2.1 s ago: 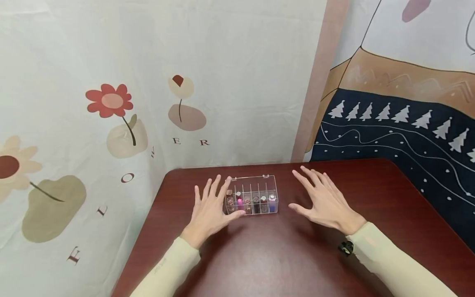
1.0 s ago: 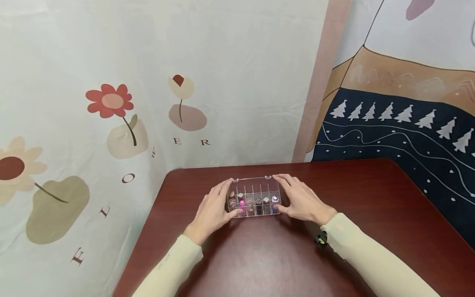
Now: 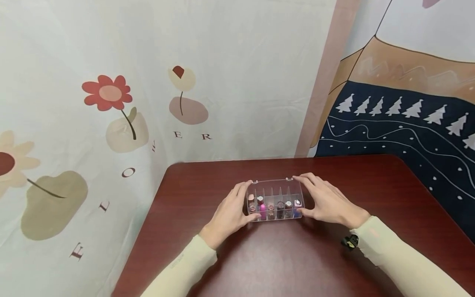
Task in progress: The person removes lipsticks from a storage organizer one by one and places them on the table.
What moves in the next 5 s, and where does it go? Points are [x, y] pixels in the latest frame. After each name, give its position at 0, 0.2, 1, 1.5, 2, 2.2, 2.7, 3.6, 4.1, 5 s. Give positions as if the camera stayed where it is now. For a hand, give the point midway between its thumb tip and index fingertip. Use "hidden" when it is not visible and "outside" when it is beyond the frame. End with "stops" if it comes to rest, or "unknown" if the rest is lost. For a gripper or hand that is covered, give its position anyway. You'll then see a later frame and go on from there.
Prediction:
pink and blue gradient lipstick: [298, 209] [302, 209] [302, 210] [302, 212] [302, 211] [302, 209] [304, 199] [315, 181] [319, 183] [319, 189]
right hand: [289, 195] [293, 196] [295, 207] [295, 209] [294, 208] [295, 205] [297, 196] [311, 177] [313, 179] [312, 183]

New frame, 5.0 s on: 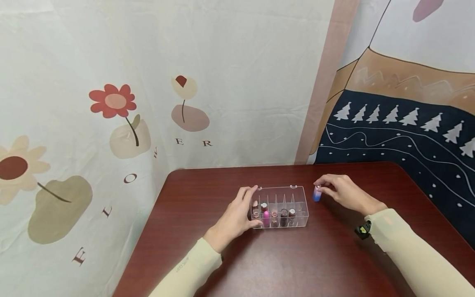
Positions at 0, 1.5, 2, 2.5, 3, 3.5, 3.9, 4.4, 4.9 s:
silver-brown lipstick with clear cap: [292, 218] [292, 218] [292, 218] [292, 218] [293, 216] [293, 214] [294, 208] [300, 199] [312, 188]
right hand: [312, 188] [294, 202] [285, 212] [285, 215] [284, 215] [286, 210] [288, 202] [296, 193] [308, 184]

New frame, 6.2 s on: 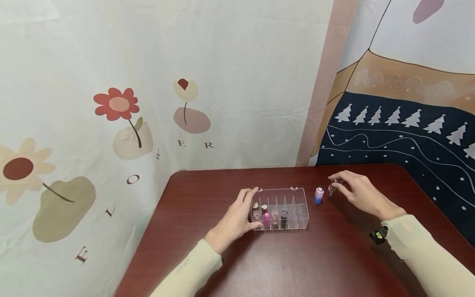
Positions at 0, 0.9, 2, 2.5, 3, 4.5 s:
right hand: [326, 183] [322, 190] [322, 190] [316, 190] [303, 196] [275, 215]

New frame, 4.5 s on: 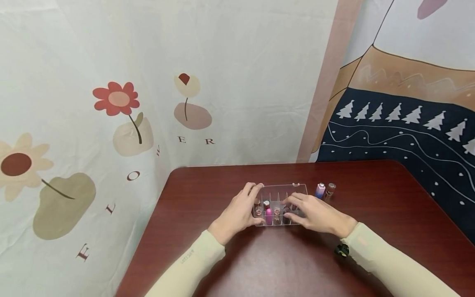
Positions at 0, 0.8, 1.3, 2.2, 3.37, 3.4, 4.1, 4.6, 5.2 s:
black lipstick: [286, 215] [286, 214] [286, 211] [291, 204] [307, 193] [307, 193] [320, 183] [329, 180] [339, 177]
right hand: [278, 212] [279, 210] [280, 207] [286, 200] [302, 189] [303, 188] [316, 179] [327, 175] [337, 172]

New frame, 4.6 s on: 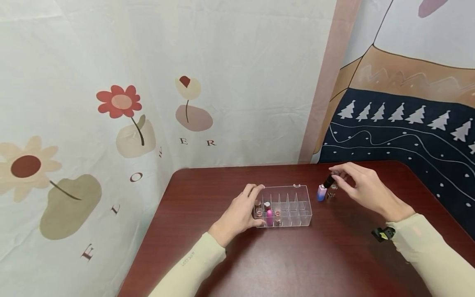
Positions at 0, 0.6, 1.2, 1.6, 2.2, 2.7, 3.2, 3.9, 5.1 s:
black lipstick: [330, 181] [340, 178] [345, 180] [344, 183] [343, 189] stops
right hand: [328, 176] [338, 173] [343, 174] [341, 178] [338, 184] [336, 187] [335, 187] [320, 189] [270, 211]

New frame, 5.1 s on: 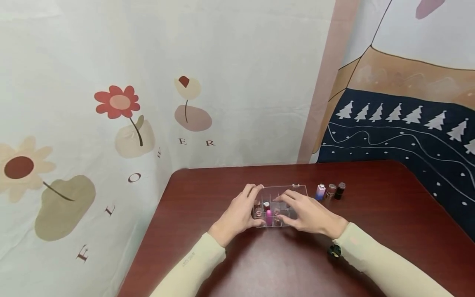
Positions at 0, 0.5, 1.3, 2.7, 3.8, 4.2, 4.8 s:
rose-gold lipstick with clear cap: [277, 217] [277, 217] [278, 216] [278, 215] [280, 210] [282, 206] [292, 201]
right hand: [270, 211] [270, 213] [269, 214] [271, 212] [274, 206] [276, 203] [285, 198]

